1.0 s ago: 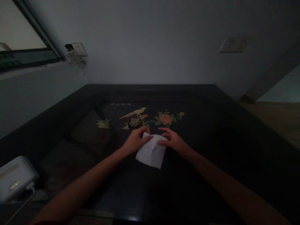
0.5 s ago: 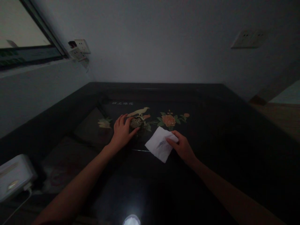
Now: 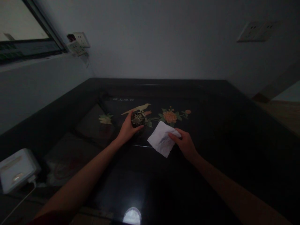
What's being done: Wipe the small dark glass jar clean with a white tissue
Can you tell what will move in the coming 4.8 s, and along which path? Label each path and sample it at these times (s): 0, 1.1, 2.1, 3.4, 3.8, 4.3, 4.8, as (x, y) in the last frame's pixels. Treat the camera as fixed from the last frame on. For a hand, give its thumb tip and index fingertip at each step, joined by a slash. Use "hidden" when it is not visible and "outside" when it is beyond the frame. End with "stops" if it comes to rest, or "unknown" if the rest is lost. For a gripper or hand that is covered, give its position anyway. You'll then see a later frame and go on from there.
white tissue: (163, 139) (176, 129) (174, 129) (166, 132) (164, 136) (166, 135) (164, 137)
small dark glass jar: (138, 119) (162, 129) (160, 129) (156, 127) (157, 126) (158, 128) (158, 125)
left hand: (143, 126)/(133, 110) (158, 132)/(161, 124) (156, 127)/(159, 120) (156, 127)/(161, 123) (154, 126)/(162, 121) (155, 125)/(163, 123) (155, 123)/(164, 125)
right hand: (168, 134)/(168, 136) (179, 127)/(179, 127) (177, 129)/(171, 126) (169, 141)/(160, 130) (167, 144)/(156, 133) (169, 140)/(161, 134) (169, 143)/(164, 135)

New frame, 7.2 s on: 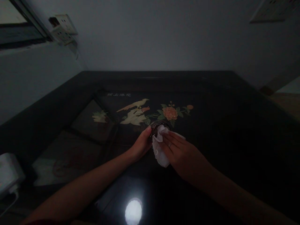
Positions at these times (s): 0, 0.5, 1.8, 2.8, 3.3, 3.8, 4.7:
white tissue: (162, 146) (162, 145) (162, 149) (159, 152) (159, 148) (163, 150) (160, 152)
small dark glass jar: (159, 130) (162, 133) (163, 137) (162, 136) stops
right hand: (165, 150)/(158, 141) (159, 155)/(154, 150) (160, 156)/(155, 156) (162, 157)/(154, 147) (160, 156)/(151, 148) (170, 153)/(163, 139) (163, 157)/(155, 148)

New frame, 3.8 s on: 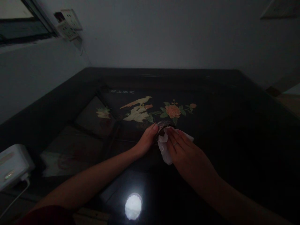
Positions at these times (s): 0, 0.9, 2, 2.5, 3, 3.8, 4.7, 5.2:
right hand: (173, 149)/(166, 135) (166, 152)/(158, 143) (162, 152)/(156, 150) (168, 148)/(162, 139) (166, 149)/(155, 145) (169, 150)/(161, 140) (167, 149)/(156, 140) (166, 149)/(156, 143)

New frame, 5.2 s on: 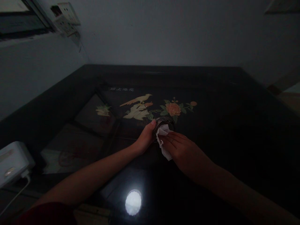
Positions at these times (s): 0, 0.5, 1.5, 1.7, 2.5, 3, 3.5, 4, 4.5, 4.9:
white tissue: (164, 139) (164, 137) (170, 136) (165, 139) (164, 139) (164, 137) (164, 142) (167, 137) (165, 142) (164, 140)
right hand: (166, 146)/(157, 140) (165, 146)/(156, 142) (165, 143)/(158, 148) (167, 146)/(155, 142) (167, 147)/(155, 140) (168, 145)/(156, 142) (169, 145)/(161, 138) (165, 144)/(157, 144) (169, 145)/(161, 137) (169, 147)/(156, 144)

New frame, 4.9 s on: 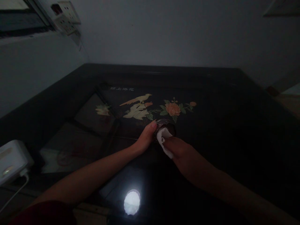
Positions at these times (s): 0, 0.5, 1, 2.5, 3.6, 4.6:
right hand: (168, 147)/(155, 144) (168, 147)/(157, 142) (169, 147)/(159, 141) (171, 144)/(158, 144) (169, 145)/(157, 144) (166, 145)/(155, 137)

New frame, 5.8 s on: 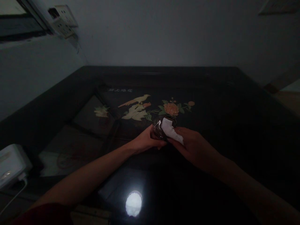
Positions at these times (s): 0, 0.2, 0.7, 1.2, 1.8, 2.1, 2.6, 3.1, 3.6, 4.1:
white tissue: (170, 130) (169, 130) (163, 136) (163, 145) (166, 134) (163, 139) (164, 140) (166, 134) (167, 142) (166, 138)
small dark glass jar: (161, 127) (161, 124) (164, 124) (164, 127) (166, 125) (165, 125) (166, 126) (167, 125) stops
left hand: (167, 144)/(165, 132) (163, 135)/(165, 131) (157, 120)/(169, 126) (157, 117)/(170, 122) (157, 122)/(167, 118) (158, 120)/(168, 121) (159, 120)/(169, 121) (158, 122)/(167, 122) stops
right hand: (171, 138)/(163, 135) (170, 139)/(160, 136) (166, 143)/(157, 137) (169, 144)/(162, 139) (164, 143)/(159, 146) (167, 144)/(157, 140) (169, 144)/(161, 139) (170, 142)/(160, 146) (170, 144)/(163, 137) (168, 144)/(160, 139)

